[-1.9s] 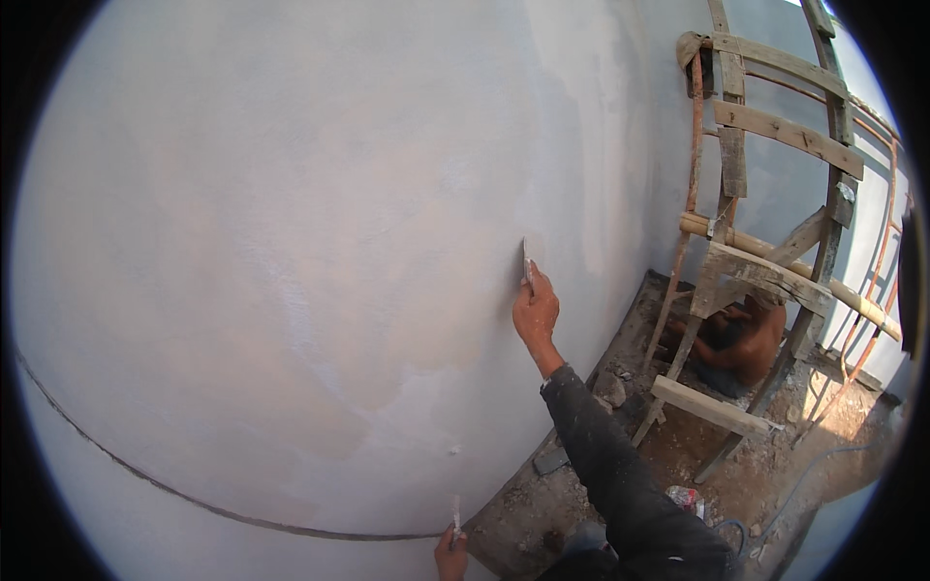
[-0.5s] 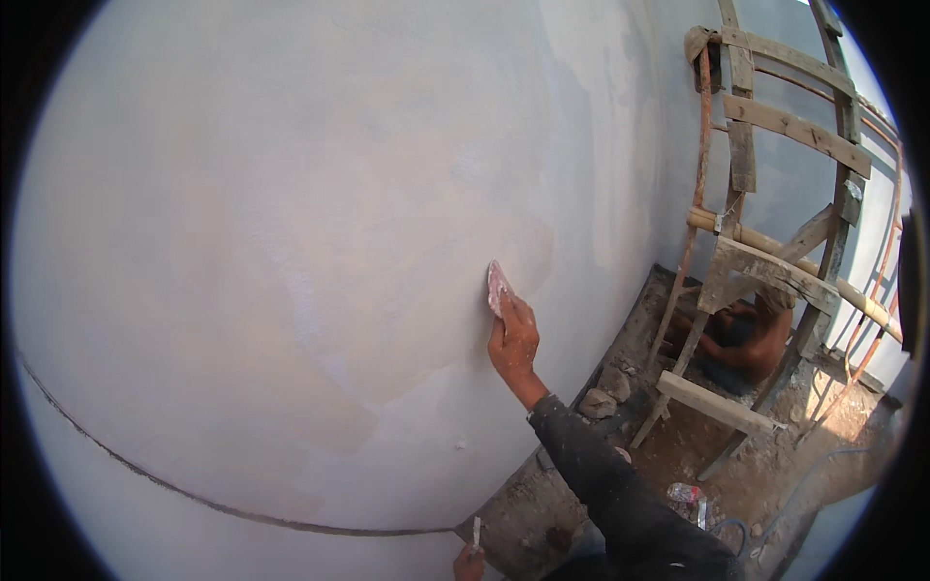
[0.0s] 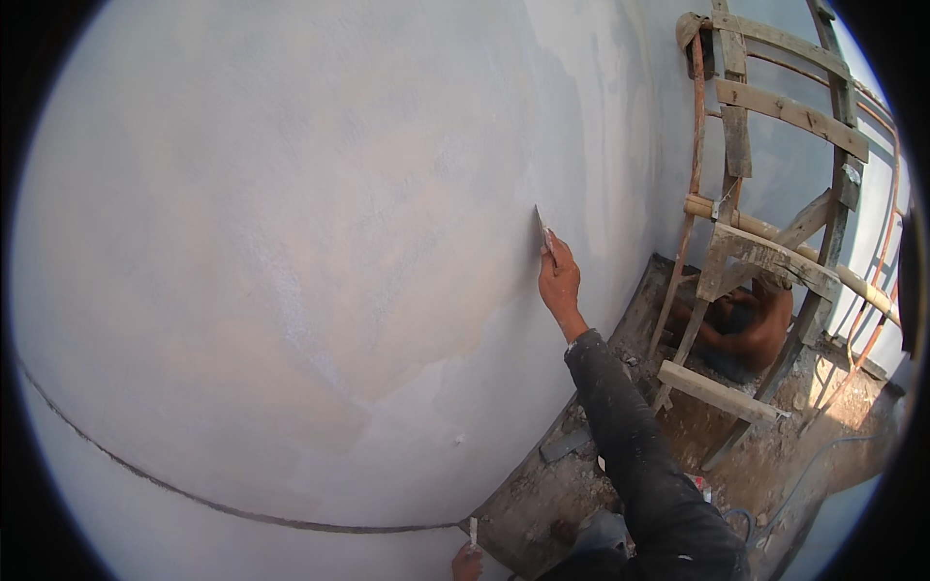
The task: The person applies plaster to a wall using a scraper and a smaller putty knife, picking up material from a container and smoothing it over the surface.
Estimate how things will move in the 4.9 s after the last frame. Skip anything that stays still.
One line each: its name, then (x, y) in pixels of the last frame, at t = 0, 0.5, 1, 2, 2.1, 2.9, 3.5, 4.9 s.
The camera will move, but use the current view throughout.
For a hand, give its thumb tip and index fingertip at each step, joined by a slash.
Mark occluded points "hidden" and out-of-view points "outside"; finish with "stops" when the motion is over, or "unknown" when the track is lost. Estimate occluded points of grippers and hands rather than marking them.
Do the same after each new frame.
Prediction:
wide pink plastic scraper: (543, 232) (401, 449) (508, 263) (359, 384) (386, 399) (255, 295) hidden (416, 427)
narrow metal putty knife: (472, 536) (482, 549) (496, 544) (488, 543) (490, 541) (494, 539) hidden hidden
left hand: (476, 549)/(470, 538) (483, 554)/(481, 541) (496, 554)/(493, 546) (496, 553)/(493, 551) (497, 552)/(494, 550) (494, 551)/(495, 550) (488, 542)/(488, 540) (497, 560)/(497, 557)
right hand: (548, 256)/(549, 237) (424, 460)/(411, 441) (508, 300)/(508, 275) (382, 386)/(353, 379) (412, 411)/(386, 404) (303, 313)/(262, 305) (141, 22)/(120, 17) (439, 429)/(415, 423)

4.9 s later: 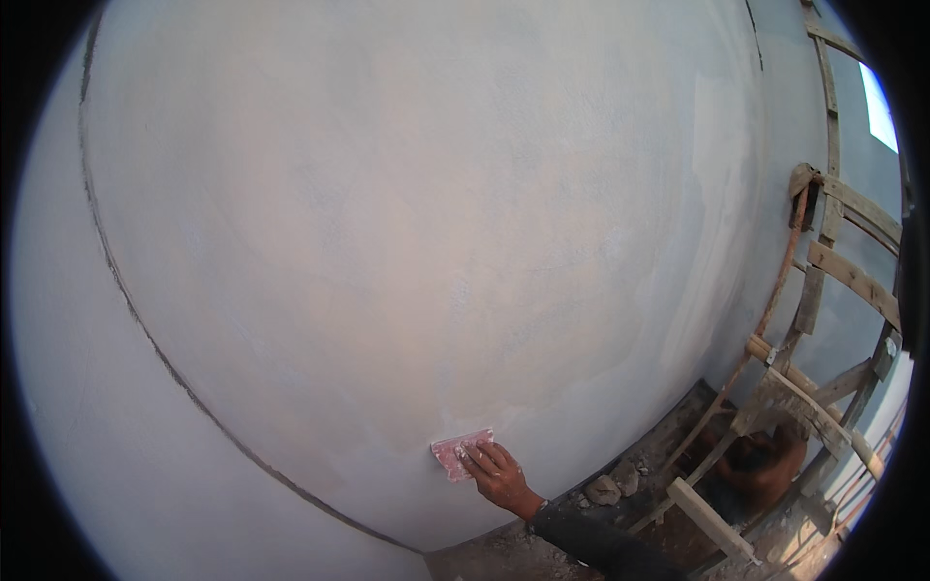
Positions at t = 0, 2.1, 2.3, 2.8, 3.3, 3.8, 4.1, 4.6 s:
wide pink plastic scraper: (461, 453) (678, 225) (507, 338) (665, 264) (564, 397) (441, 446) (627, 390) (494, 448)
right hand: (480, 462)/(463, 449) (661, 247)/(664, 234) (514, 369)/(515, 343) (649, 289)/(656, 270) (561, 412)/(566, 394) (465, 460)/(458, 441) (618, 391)/(613, 386) (504, 468)/(507, 450)

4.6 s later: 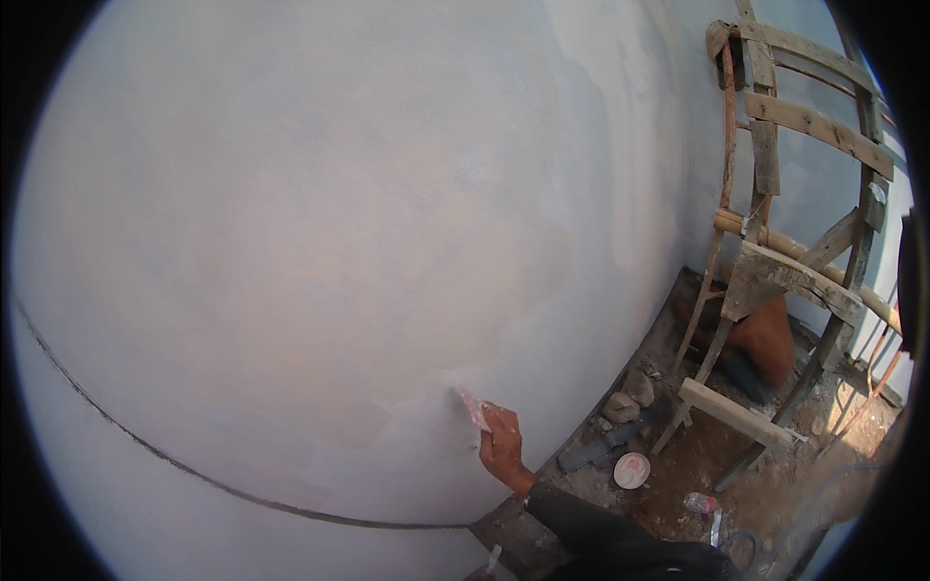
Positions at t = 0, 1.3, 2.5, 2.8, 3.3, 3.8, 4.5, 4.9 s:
wide pink plastic scraper: (472, 408) (684, 443) (655, 484) (650, 472) (668, 472) (652, 485) (643, 463) (627, 440)
narrow metal putty knife: (493, 561) (527, 533) (621, 493) (626, 497) (639, 487) (632, 482) (614, 456) (549, 505)
left hand: (490, 572)/(492, 563) (525, 543)/(529, 547) (620, 499)/(617, 502) (626, 501)/(624, 505) (635, 495)/(639, 497) (627, 490)/(627, 481) (594, 466)/(610, 451) (538, 515)/(544, 504)
right hand: (490, 425)/(486, 407) (688, 448)/(680, 446) (659, 484)/(656, 487) (654, 473)/(649, 474) (672, 474)/(667, 475) (657, 486)/(653, 485) (650, 463)/(647, 455) (631, 446)/(629, 436)

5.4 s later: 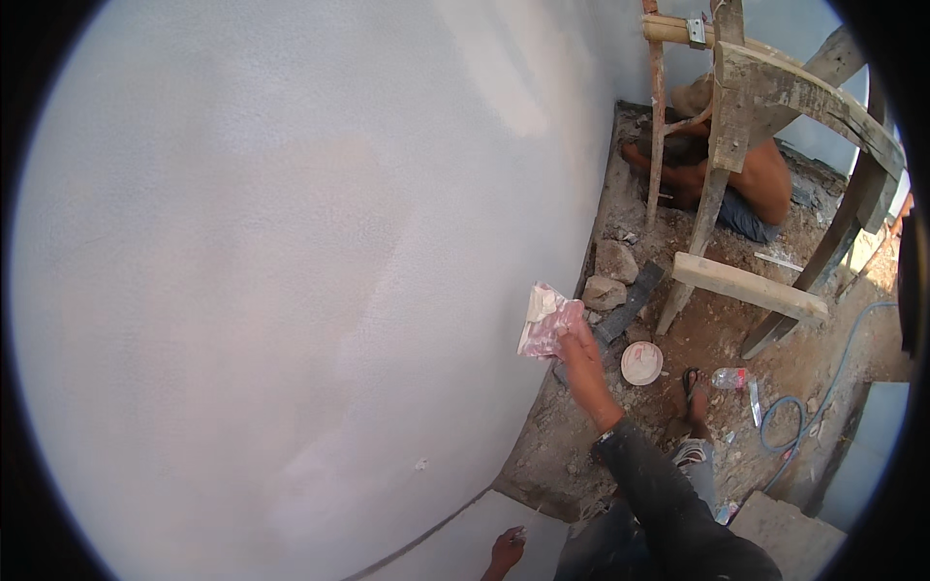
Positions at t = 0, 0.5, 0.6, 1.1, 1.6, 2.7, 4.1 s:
wide pink plastic scraper: (549, 322) (421, 394) (404, 447) (495, 361) (446, 411) (463, 344) (347, 515)
narrow metal putty knife: (519, 535) (529, 534) (531, 534) (542, 533) (544, 533) (536, 528) hidden
left hand: (526, 536)/(522, 523) (526, 541)/(520, 528) (529, 545)/(523, 532) (541, 549)/(536, 537) (543, 548)/(538, 538) (536, 543)/(531, 532) (542, 550)/(535, 536)
right hand: (560, 333)/(556, 311) (420, 428)/(418, 398) (413, 470)/(405, 443) (508, 370)/(499, 352) (441, 439)/(447, 414) (469, 353)/(458, 346) (374, 529)/(353, 517)

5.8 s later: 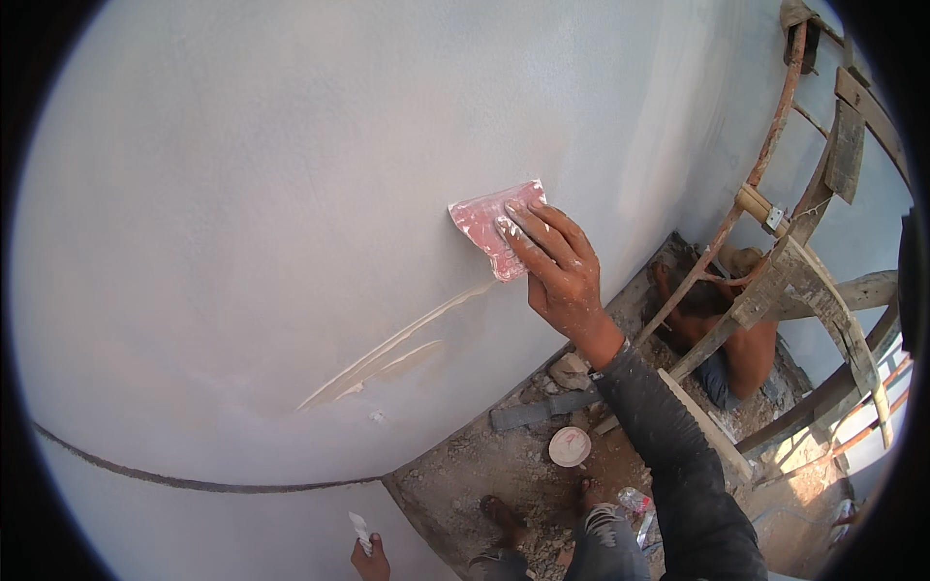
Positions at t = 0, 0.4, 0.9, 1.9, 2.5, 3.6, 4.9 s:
wide pink plastic scraper: (498, 227) (513, 277) (530, 330) (516, 364) (537, 344) (529, 347) (563, 354)
narrow metal putty knife: (362, 535) (312, 504) (321, 482) (309, 476) (317, 484) (324, 485) (315, 479)
left hand: (375, 535)/(374, 538) (316, 484)/(301, 468) (325, 471)/(298, 456) (312, 459)/(289, 451) (320, 470)/(292, 458) (326, 469)/(298, 456) (318, 466)/(292, 457)
right hand: (532, 254)/(507, 230) (530, 293)/(509, 282) (535, 341)/(527, 333) (529, 375)/(520, 366) (542, 356)/(535, 347) (537, 359)/(526, 356) (564, 365)/(564, 353)

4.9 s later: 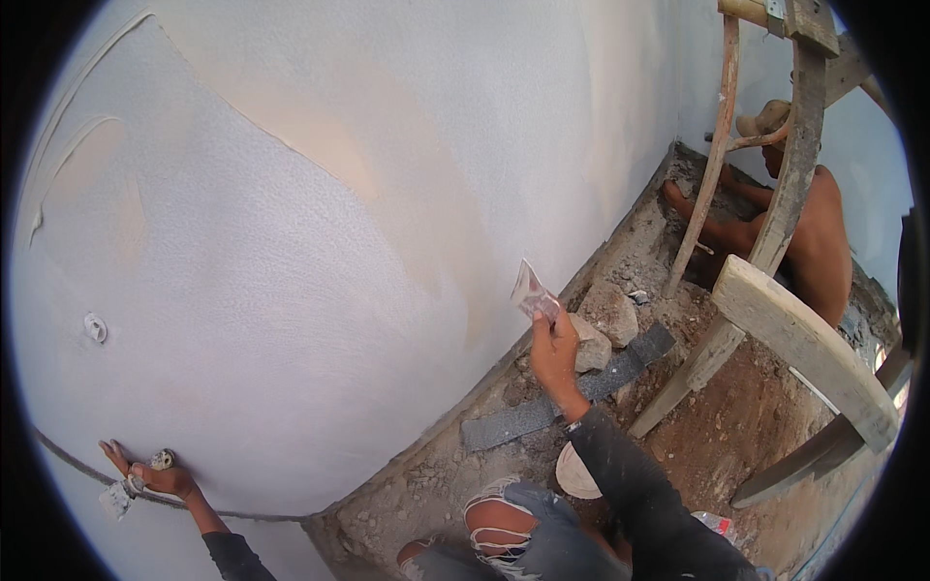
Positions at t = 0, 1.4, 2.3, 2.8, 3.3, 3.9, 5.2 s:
wide pink plastic scraper: (535, 295) (577, 434) (567, 436) (566, 434) (569, 435) (583, 443) (572, 443)
narrow metal putty knife: (132, 485) (415, 204) (424, 216) (450, 157) (399, 32) (465, 325) (525, 242)
left hand: (131, 466)/(109, 446) (415, 238)/(405, 251) (420, 246)/(412, 262) (449, 180)/(434, 195) (408, 50)/(401, 71) (465, 351)/(462, 348) (521, 259)/(507, 254)
right hand: (540, 314)/(538, 295) (584, 446)/(579, 437) (574, 448)/(568, 438) (572, 447)/(567, 438) (575, 447)/(570, 436) (591, 455)/(586, 446) (580, 456)/(574, 446)

